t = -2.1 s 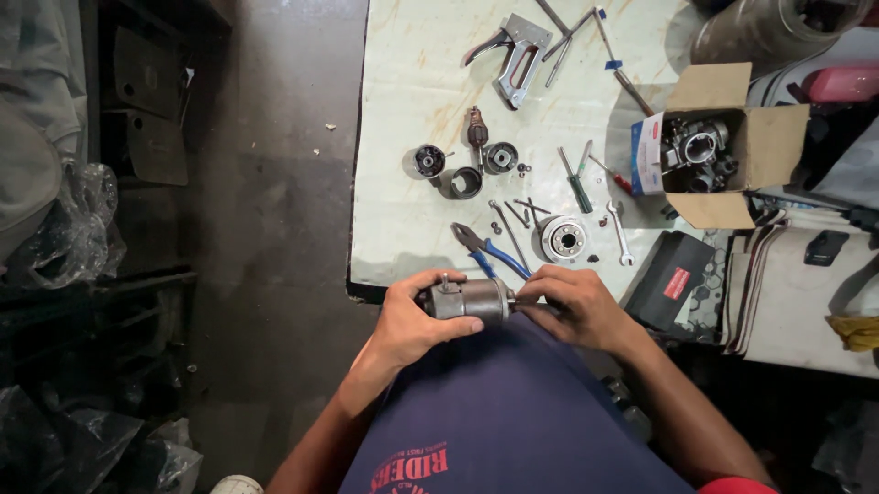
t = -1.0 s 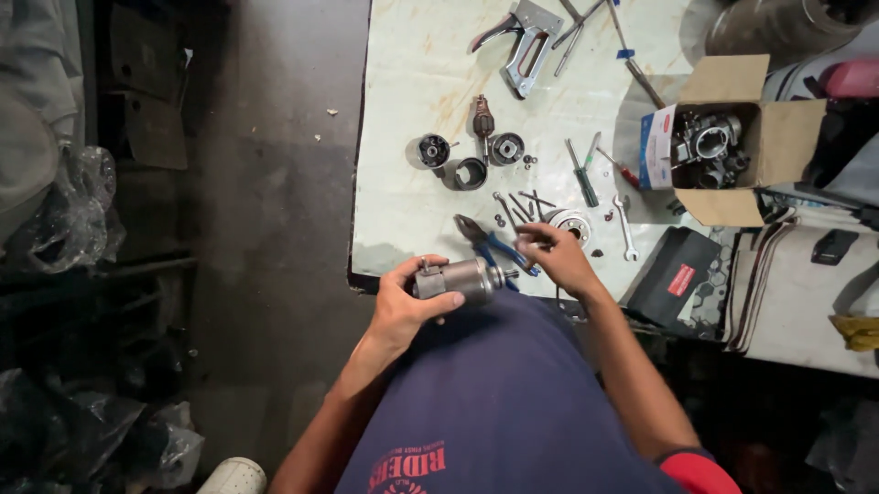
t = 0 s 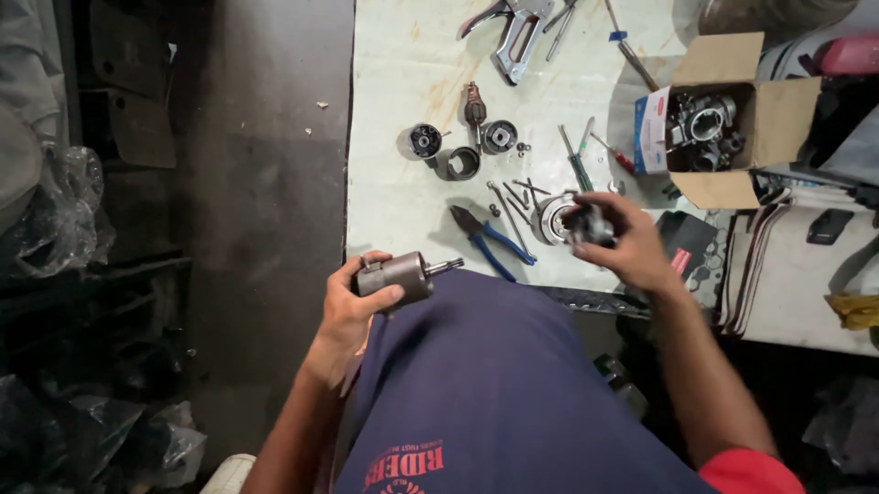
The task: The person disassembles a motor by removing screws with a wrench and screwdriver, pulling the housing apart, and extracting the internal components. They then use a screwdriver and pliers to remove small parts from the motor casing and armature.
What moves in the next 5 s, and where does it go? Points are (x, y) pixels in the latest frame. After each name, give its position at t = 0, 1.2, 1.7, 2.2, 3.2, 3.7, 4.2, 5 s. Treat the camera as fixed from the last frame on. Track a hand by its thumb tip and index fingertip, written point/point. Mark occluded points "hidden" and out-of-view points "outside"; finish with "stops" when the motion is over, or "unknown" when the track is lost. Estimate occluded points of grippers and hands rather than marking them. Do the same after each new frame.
round silver front end cap: (588, 225) (495, 225) stops
cylindrical steel motor housing: (405, 279) (445, 267) (470, 281) (543, 245) (501, 227) (475, 235) (487, 264) (479, 200)
grey rear end cap with mounting lugs: (371, 280) (413, 267) (435, 279) (433, 249) (400, 209) stops
motor armature with shaft: (441, 266) (483, 264) (504, 281) (519, 239) (483, 218) (458, 220) (377, 215) (413, 231)
left hand: (399, 292)/(392, 259) (434, 281)/(437, 249) (464, 305)/(460, 265) (437, 261)/(442, 218) (483, 217)/(495, 207) (454, 209)/(469, 214) (351, 202)/(368, 206) (388, 213)/(413, 212)
right hand: (573, 251)/(577, 199) (518, 264)/(512, 219) (493, 318)/(475, 260) (543, 272)/(545, 224) (501, 253)/(512, 215) (465, 259)/(482, 227) (478, 284)/(501, 253) (484, 221)/(500, 191)

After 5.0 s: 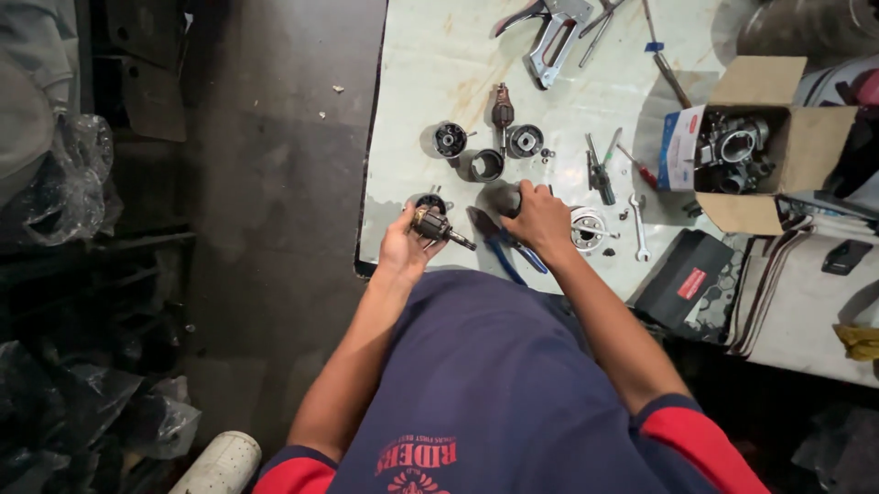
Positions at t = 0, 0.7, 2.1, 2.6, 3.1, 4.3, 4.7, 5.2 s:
motor armature with shaft: (434, 225) (471, 221) (556, 170) stops
left hand: (408, 204)/(432, 205) (447, 203)/(461, 209) (440, 228)/(444, 218) (434, 228)/(438, 220) (445, 221)/(445, 208) (476, 204)/(469, 183) (473, 207)/(463, 189) (478, 215)/(467, 194)
right hand: (503, 219)/(523, 190) (500, 239)/(495, 241) (571, 192)/(579, 185) (541, 224)/(548, 215) (540, 236)/(548, 225) (536, 214)/(538, 203) (554, 193)/(558, 178) outside

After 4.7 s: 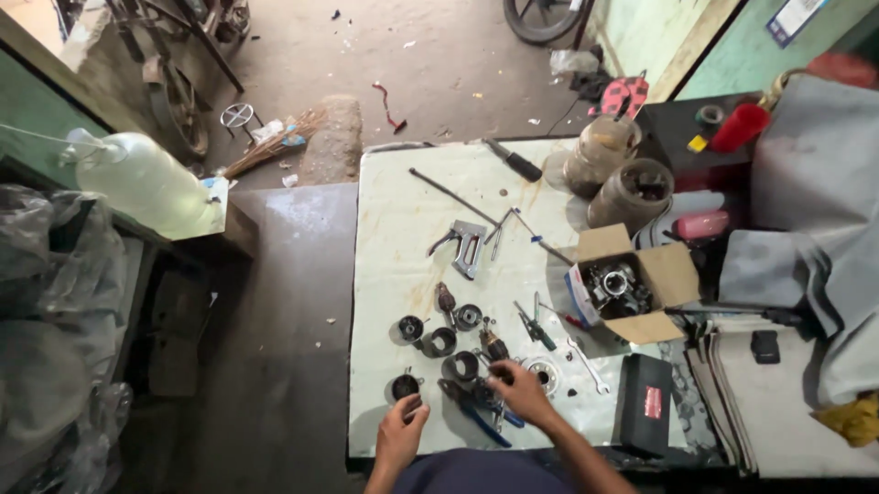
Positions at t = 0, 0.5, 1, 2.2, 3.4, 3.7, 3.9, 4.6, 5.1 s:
grey rear end cap with mounting lugs: (405, 388) (405, 388) (405, 388) (405, 388) (405, 388) (391, 407) (392, 406) (388, 408) (385, 402)
green-handled screwdriver: (537, 329) (537, 329) (537, 329) (537, 329) (530, 348) (527, 357) (530, 354) (419, 418) (417, 413)
left hand: (425, 405)/(417, 393) (429, 408)/(419, 394) (415, 414)/(405, 403) (422, 424)/(413, 411) (406, 435)/(376, 407) (412, 428)/(389, 399) (411, 428)/(393, 398) stops
right hand: (489, 379)/(491, 366) (723, 292)/(725, 268) (528, 227)/(527, 219) (670, 290)/(649, 281) (524, 354)/(531, 349) (517, 361)/(537, 354) (517, 357)/(528, 353) (417, 424)/(423, 416) (415, 419)/(422, 413)

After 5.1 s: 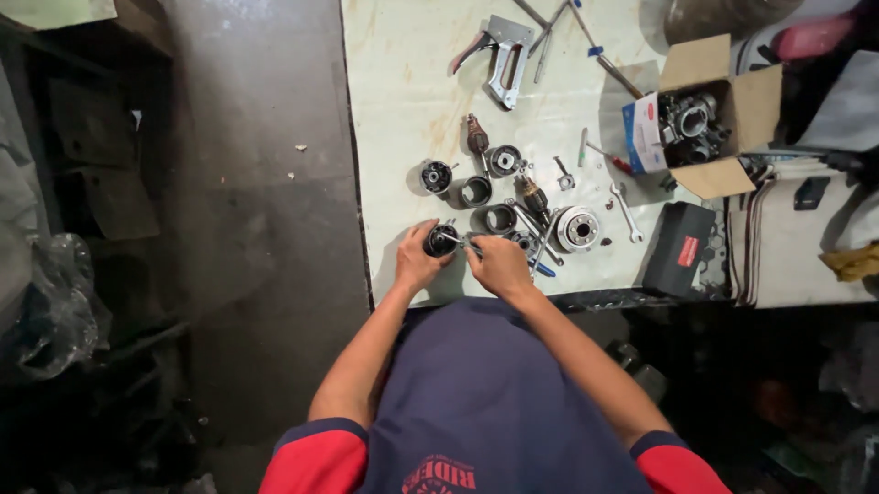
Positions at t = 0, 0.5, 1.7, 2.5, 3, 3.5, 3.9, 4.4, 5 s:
grey rear end cap with mounting lugs: (441, 240) (439, 240) (435, 245) (446, 241) (454, 254) (446, 246) (448, 232) (432, 232) (437, 243)
green-handled screwdriver: (468, 244) (464, 240) hidden (464, 231) (475, 228) (468, 239) (484, 235) (483, 229) (501, 244)
left hand: (454, 255)/(435, 221) (451, 256)/(433, 225) (450, 258)/(438, 227) (455, 258)/(439, 224) (462, 276)/(451, 237) (455, 266)/(440, 227) (449, 250)/(435, 209) (433, 253)/(424, 208) (416, 254)/(429, 216)
right hand: (468, 251)/(472, 243) (463, 246)/(468, 240) (447, 242)/(445, 234) (469, 237)/(464, 224) (469, 235)/(471, 218) (472, 237)/(477, 234) (480, 238)/(489, 225) (490, 235)/(491, 223) (505, 254)/(506, 232)

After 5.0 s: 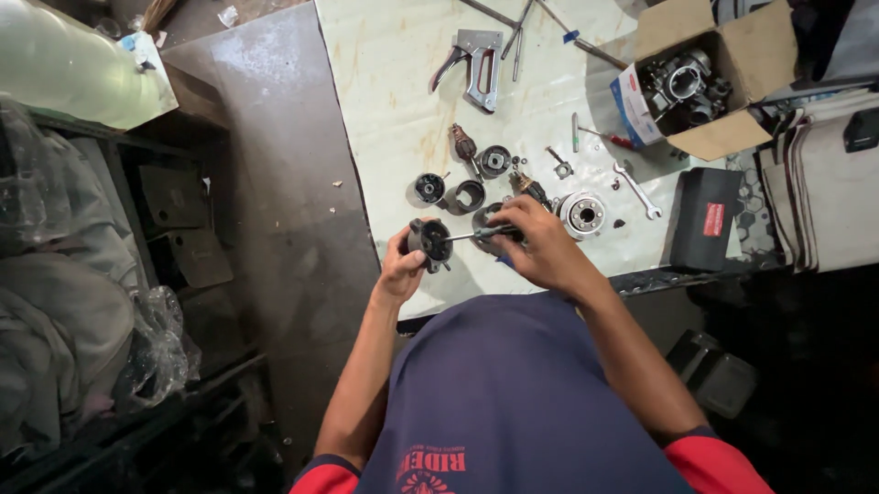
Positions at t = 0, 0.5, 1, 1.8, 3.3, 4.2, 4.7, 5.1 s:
grey rear end cap with mounting lugs: (431, 242) (448, 244) (469, 249) (474, 260) (466, 265) (486, 255) stops
green-handled screwdriver: (488, 232) (502, 240) (531, 230) (536, 242) (527, 242) (516, 223) (489, 237) (513, 218)
left hand: (421, 256)/(434, 221) (440, 258)/(453, 224) (464, 260)/(471, 231) (470, 272)/(477, 246) (461, 279)/(470, 249) (478, 272)/(488, 240) stops
right hand: (495, 242)/(492, 221) (513, 236)/(513, 220) (545, 235)/(538, 210) (550, 239)/(542, 221) (537, 255)/(527, 214) (508, 246)/(507, 237) (495, 256)/(502, 246) (509, 241)/(514, 241)

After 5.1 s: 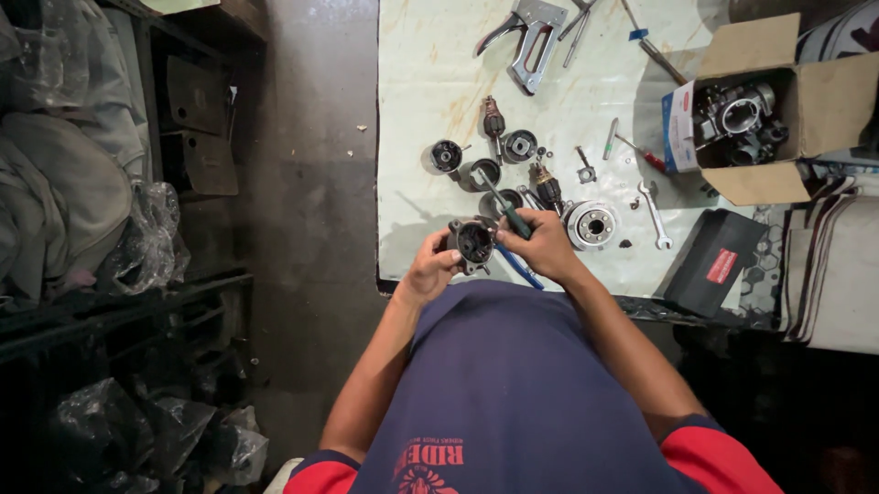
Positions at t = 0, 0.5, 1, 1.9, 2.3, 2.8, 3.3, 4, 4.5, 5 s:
grey rear end cap with mounting lugs: (471, 243) (450, 240) (455, 245) (447, 241) (430, 241) (423, 236) (410, 222) (427, 218) stops
green-handled screwdriver: (510, 213) (511, 200) (520, 201) (453, 245) (449, 229) (470, 216) (465, 227) (474, 224) (478, 231) (466, 224)
small black brush holder ring: (474, 242) (451, 239) (456, 244) (438, 242) (430, 241) (424, 217) (418, 194) stops
left hand: (456, 256)/(476, 228) (434, 254)/(459, 222) (439, 255)/(461, 228) (442, 257)/(459, 223) (425, 251)/(442, 220) (406, 248)/(436, 214) (401, 238)/(416, 202) (422, 238)/(431, 199) (422, 246)/(432, 205) (436, 247)/(431, 201)
right hand: (498, 235)/(504, 236) (501, 217)/(503, 222) (509, 213)/(508, 213) (463, 261)/(455, 251) (440, 253)/(448, 248) (466, 233)/(473, 225) (454, 238)/(451, 238) (458, 234)/(458, 230) (455, 237)/(457, 241) (447, 227)/(455, 222)

